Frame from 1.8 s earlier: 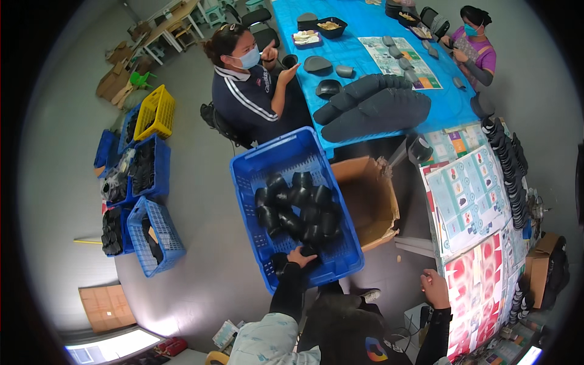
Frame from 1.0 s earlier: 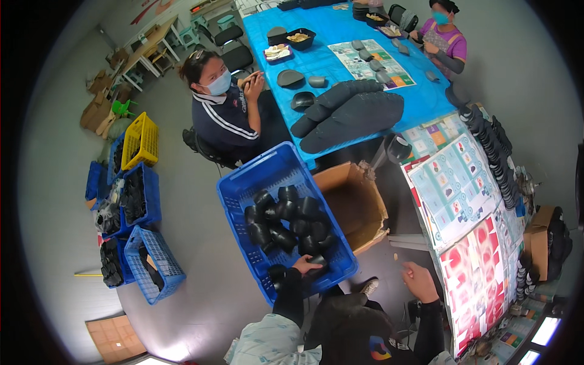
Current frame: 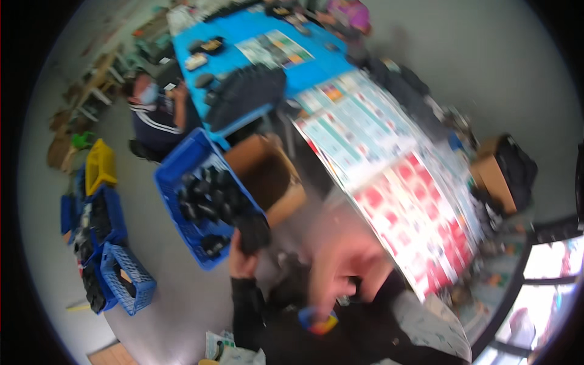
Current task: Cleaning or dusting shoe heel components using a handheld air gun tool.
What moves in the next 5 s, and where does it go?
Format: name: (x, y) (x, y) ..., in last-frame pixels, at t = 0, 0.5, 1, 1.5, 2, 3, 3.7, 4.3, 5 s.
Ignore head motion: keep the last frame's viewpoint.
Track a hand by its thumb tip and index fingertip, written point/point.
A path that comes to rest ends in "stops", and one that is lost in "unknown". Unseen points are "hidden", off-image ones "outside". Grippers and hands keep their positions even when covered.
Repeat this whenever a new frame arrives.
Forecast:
left hand: (237, 232)/(247, 222) (269, 220)/(287, 219) (321, 226)/(328, 220) (376, 190)/(380, 191) (364, 173)/(368, 178) (406, 200)/(412, 175) (394, 206)/(396, 183) (433, 219)/(429, 222) (429, 214)/(427, 210)
right hand: (339, 292)/(294, 237) (297, 258)/(292, 214) (337, 216)/(331, 203) (399, 180)/(396, 177) (413, 177)/(414, 177) (419, 187)/(406, 189) (420, 194)/(419, 202) (437, 227)/(436, 225) (442, 239)/(442, 243)

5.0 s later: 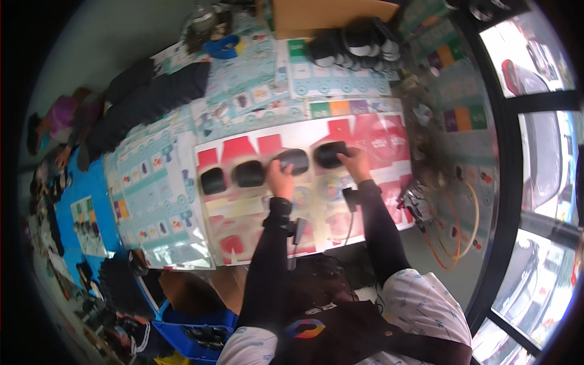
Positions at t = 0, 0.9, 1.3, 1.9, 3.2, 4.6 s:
left hand: (294, 164)/(287, 162) (235, 330)/(241, 334) (230, 315)/(233, 313) (226, 311)/(227, 310) (231, 338)/(231, 325) (247, 286)/(257, 282)
right hand: (342, 155)/(348, 153) (230, 296)/(230, 293) (223, 332)/(222, 329) (230, 339)/(229, 336) (236, 201)/(245, 198) (269, 277)/(254, 263)

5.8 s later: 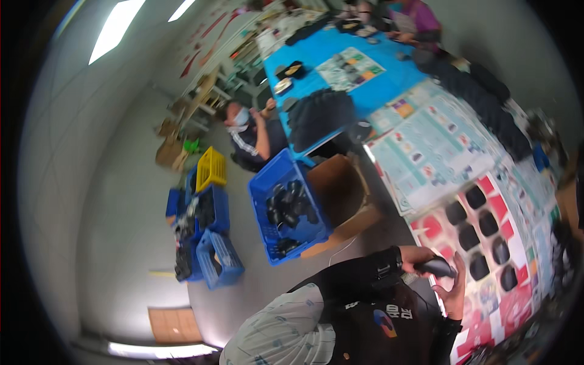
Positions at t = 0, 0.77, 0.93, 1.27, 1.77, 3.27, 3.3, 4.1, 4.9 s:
black curved heel piece: (441, 268) (388, 269) (422, 273) (448, 281) (481, 308) (488, 286) stops
black curved heel piece: (431, 266) (358, 266) (341, 269) (337, 275) hidden (422, 221) (422, 221) (427, 223) (427, 223)
left hand: (439, 264)/(443, 269) (359, 265)/(366, 263) (351, 264)/(358, 263) (344, 266)/(353, 265) (347, 261)/(347, 253) (420, 219)/(418, 216) (419, 218)/(417, 216) (336, 263)/(336, 261) (284, 251)/(285, 251)
right hand: (434, 285)/(458, 256) (394, 274)/(397, 272) (425, 276)/(427, 272) (459, 282)/(458, 289) (482, 306)/(488, 301) (479, 324)/(483, 321) (480, 325)/(485, 322) outside (222, 336)/(197, 334)

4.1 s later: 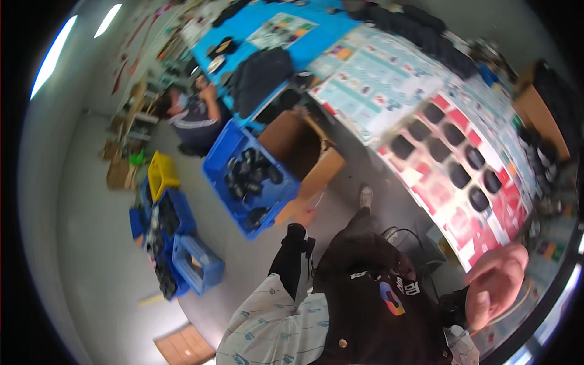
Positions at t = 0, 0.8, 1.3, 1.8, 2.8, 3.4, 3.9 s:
black curved heel piece: hidden hidden hidden (280, 216) (257, 185) (406, 184) (418, 170)
black curved heel piece: hidden hidden hidden (281, 213) (260, 182) (421, 200) (443, 191)
left hand: (315, 212)/(315, 211) (258, 218)/(259, 218) (278, 217)/(269, 210) (278, 217)/(275, 214) (269, 182)/(274, 186) (399, 182)/(397, 184) (412, 168)/(407, 166)
right hand: (477, 322)/(500, 308) (226, 301)/(190, 297) (264, 205)/(273, 197) (284, 198)/(286, 205) (280, 191)/(286, 171) (417, 200)/(421, 199) (440, 192)/(440, 196)

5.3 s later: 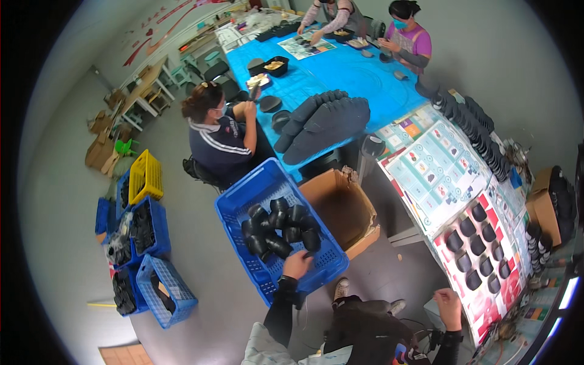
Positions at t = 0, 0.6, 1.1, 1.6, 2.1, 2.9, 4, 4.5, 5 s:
black curved heel piece: hidden (450, 272) (487, 322) (479, 294) stops
air gun with hoses: (492, 325) (492, 325) (492, 325) (492, 325) (490, 318) (492, 304) (467, 245) (471, 246) (467, 243)
left hand: (311, 258)/(308, 255) (403, 275)/(403, 264) (363, 272)/(363, 269) (439, 286)/(438, 284) (437, 286)/(435, 284) (416, 288)/(417, 288) (376, 236)/(378, 238) (377, 233)/(379, 234) (382, 233)/(384, 235)
right hand: (439, 294)/(439, 295) (453, 277)/(454, 273) (481, 325)/(482, 327) (470, 296)/(470, 299) (480, 323)/(487, 323) (483, 314)/(486, 305) (463, 255)/(463, 249) stops

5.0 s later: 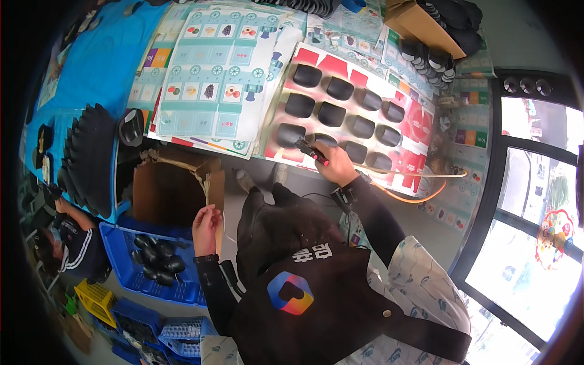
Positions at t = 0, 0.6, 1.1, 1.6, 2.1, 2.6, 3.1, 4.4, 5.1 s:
air gun with hoses: (311, 151) (308, 157) (308, 161) (314, 154) (313, 125) (312, 118) (313, 114) (319, 142) (348, 158)
printed sheet with green, orange and purple labels: hidden hidden hidden hidden hidden hidden (242, 40) (242, 40) (222, 41)
left hand: (208, 210)/(213, 206) (209, 213)/(214, 210) (211, 214)/(215, 211) (211, 212)/(215, 209) (213, 202)/(217, 199) (215, 194)/(220, 191) (218, 194)/(222, 192) (223, 168)/(226, 162) (209, 109)/(204, 105)
right hand: (319, 160)/(315, 150) (315, 165)/(311, 153) (319, 169)/(315, 161) (326, 160)/(321, 152) (318, 134)/(313, 126) (316, 127)/(310, 119) (317, 124)/(313, 114) (321, 150)/(317, 138) (346, 165)/(342, 151)

